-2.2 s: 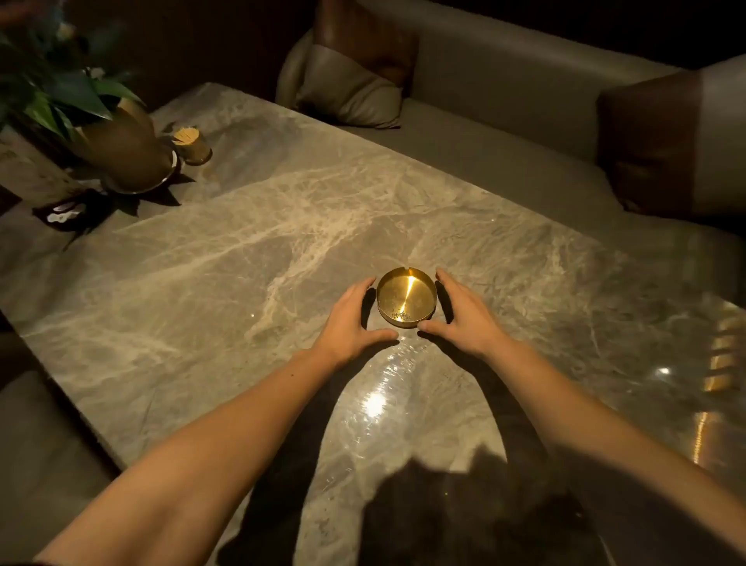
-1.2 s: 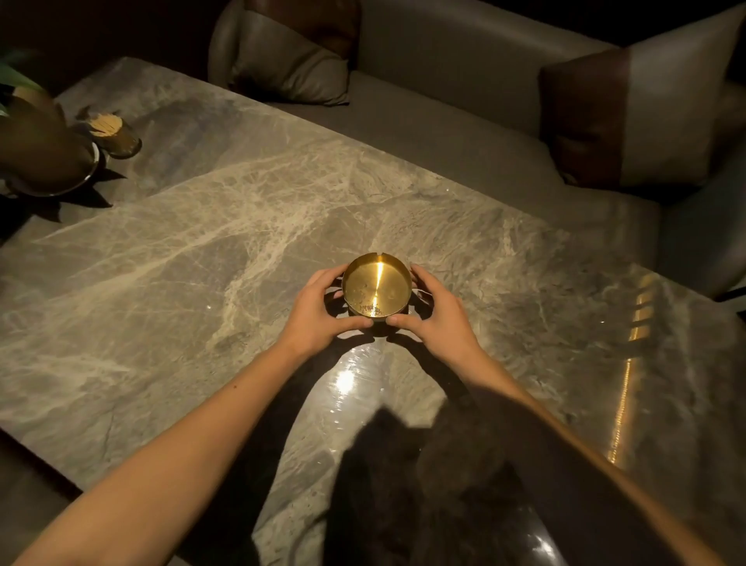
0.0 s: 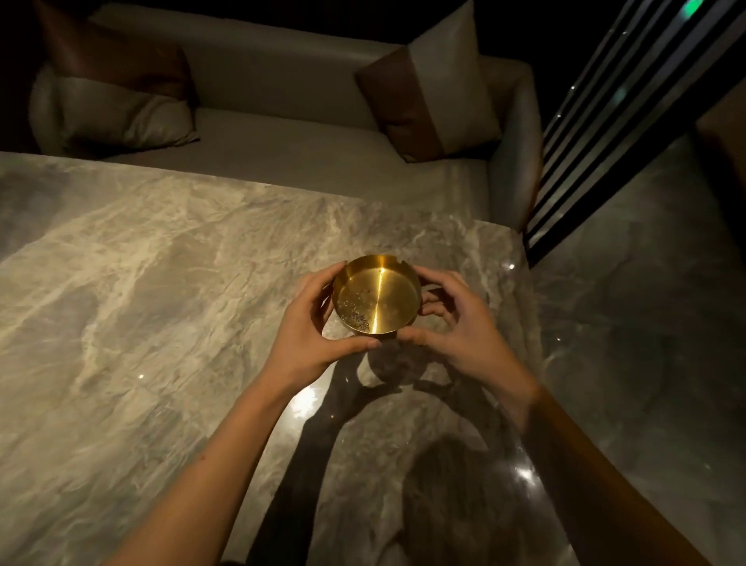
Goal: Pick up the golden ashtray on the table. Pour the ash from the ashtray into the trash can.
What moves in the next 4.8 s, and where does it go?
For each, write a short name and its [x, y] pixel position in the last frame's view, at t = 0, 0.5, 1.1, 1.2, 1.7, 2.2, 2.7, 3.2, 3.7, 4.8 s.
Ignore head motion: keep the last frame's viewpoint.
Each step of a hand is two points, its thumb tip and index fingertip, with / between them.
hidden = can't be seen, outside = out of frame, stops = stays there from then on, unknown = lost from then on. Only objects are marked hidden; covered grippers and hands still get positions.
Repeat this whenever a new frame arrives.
golden ashtray: [377, 294] [377, 300] [540, 337] [580, 343] [622, 349] [632, 368] [660, 398] [616, 411] [559, 412] [502, 413]
left hand: [380, 347]/[350, 268] [370, 352]/[357, 275] [534, 396]/[499, 308] [569, 401]/[527, 311] [615, 399]/[575, 317] [624, 410]/[596, 348] [664, 426]/[648, 384] [621, 428]/[609, 401] [564, 422]/[549, 407] [501, 408]/[492, 412]
right hand: [397, 336]/[409, 270] [399, 347]/[416, 274] [579, 392]/[573, 310] [615, 395]/[604, 316] [650, 393]/[648, 334] [651, 407]/[654, 361] [676, 423]/[655, 391] [623, 427]/[610, 407] [571, 423]/[562, 413] [513, 420]/[510, 419]

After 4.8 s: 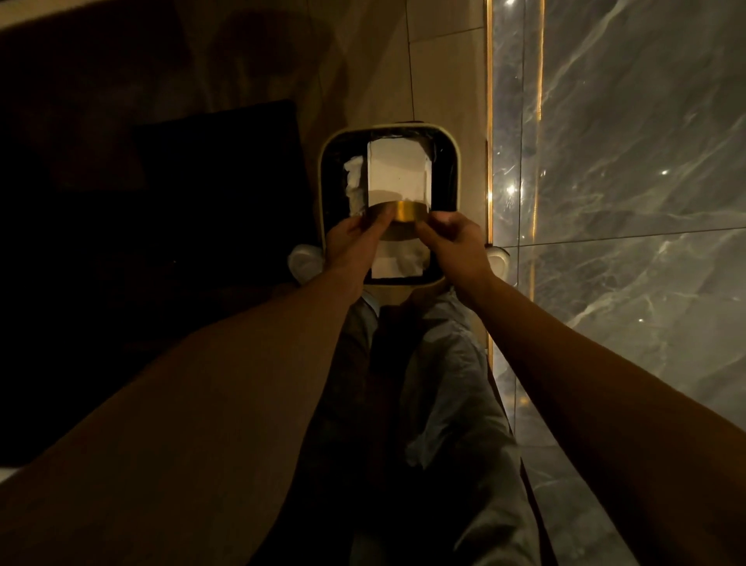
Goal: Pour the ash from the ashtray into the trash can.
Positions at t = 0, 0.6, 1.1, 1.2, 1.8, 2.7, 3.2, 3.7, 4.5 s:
golden ashtray: [396, 219] [398, 221] [398, 221] [397, 222] [409, 219] [414, 217] [405, 224] stops
left hand: [391, 210]/[384, 217] [373, 218]/[380, 224] [403, 245]/[372, 205] [409, 249]/[371, 206] [421, 259]/[382, 183] [432, 257]/[396, 184] [430, 260]/[401, 205] [432, 260]/[405, 201] [433, 258]/[403, 197]
right hand: [422, 226]/[423, 222] [421, 233]/[415, 219] [426, 233]/[421, 205] [426, 233]/[419, 206] [439, 222]/[429, 194] [431, 219]/[439, 180] [417, 212]/[415, 162] [412, 238]/[403, 193] [419, 208]/[419, 160]

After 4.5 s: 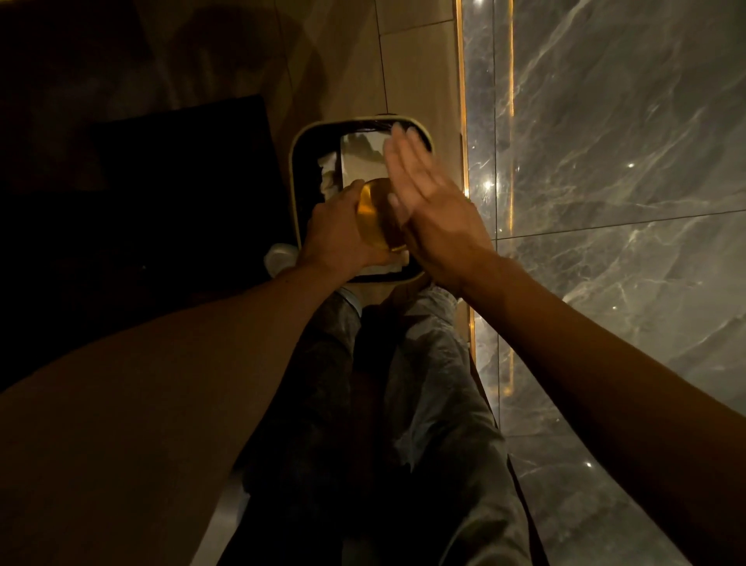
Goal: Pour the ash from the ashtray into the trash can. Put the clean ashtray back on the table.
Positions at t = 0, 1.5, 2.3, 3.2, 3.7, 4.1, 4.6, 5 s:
golden ashtray: [382, 215] [387, 202] [405, 240] [446, 199] hidden hidden hidden hidden
left hand: [410, 253]/[378, 192] [406, 245]/[377, 174] [401, 228]/[400, 237] [443, 251]/[408, 164] unknown
right hand: [394, 202]/[392, 153] [412, 203]/[405, 172] [426, 208]/[415, 218] [504, 182]/[487, 171] unknown

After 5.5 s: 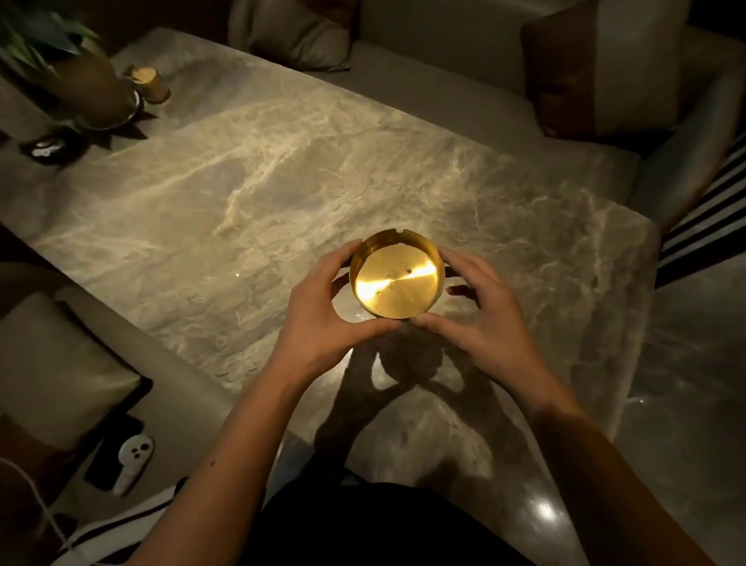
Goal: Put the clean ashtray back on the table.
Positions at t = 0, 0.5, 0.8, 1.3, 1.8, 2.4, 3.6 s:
golden ashtray: [396, 274] [248, 179] [235, 170] [194, 156] [60, 123] [1, 151] [10, 175]
left hand: [405, 323]/[368, 239] [240, 218]/[232, 149] [227, 208]/[216, 137] [179, 187]/[174, 126] [53, 152]/[52, 106] [7, 180]/outside [27, 195]/[0, 182]
right hand: [412, 319]/[436, 248] [253, 216]/[286, 162] [243, 208]/[274, 151] [199, 190]/[227, 138] [57, 147]/[90, 108] [1, 169]/[26, 134] [23, 184]/[25, 163]

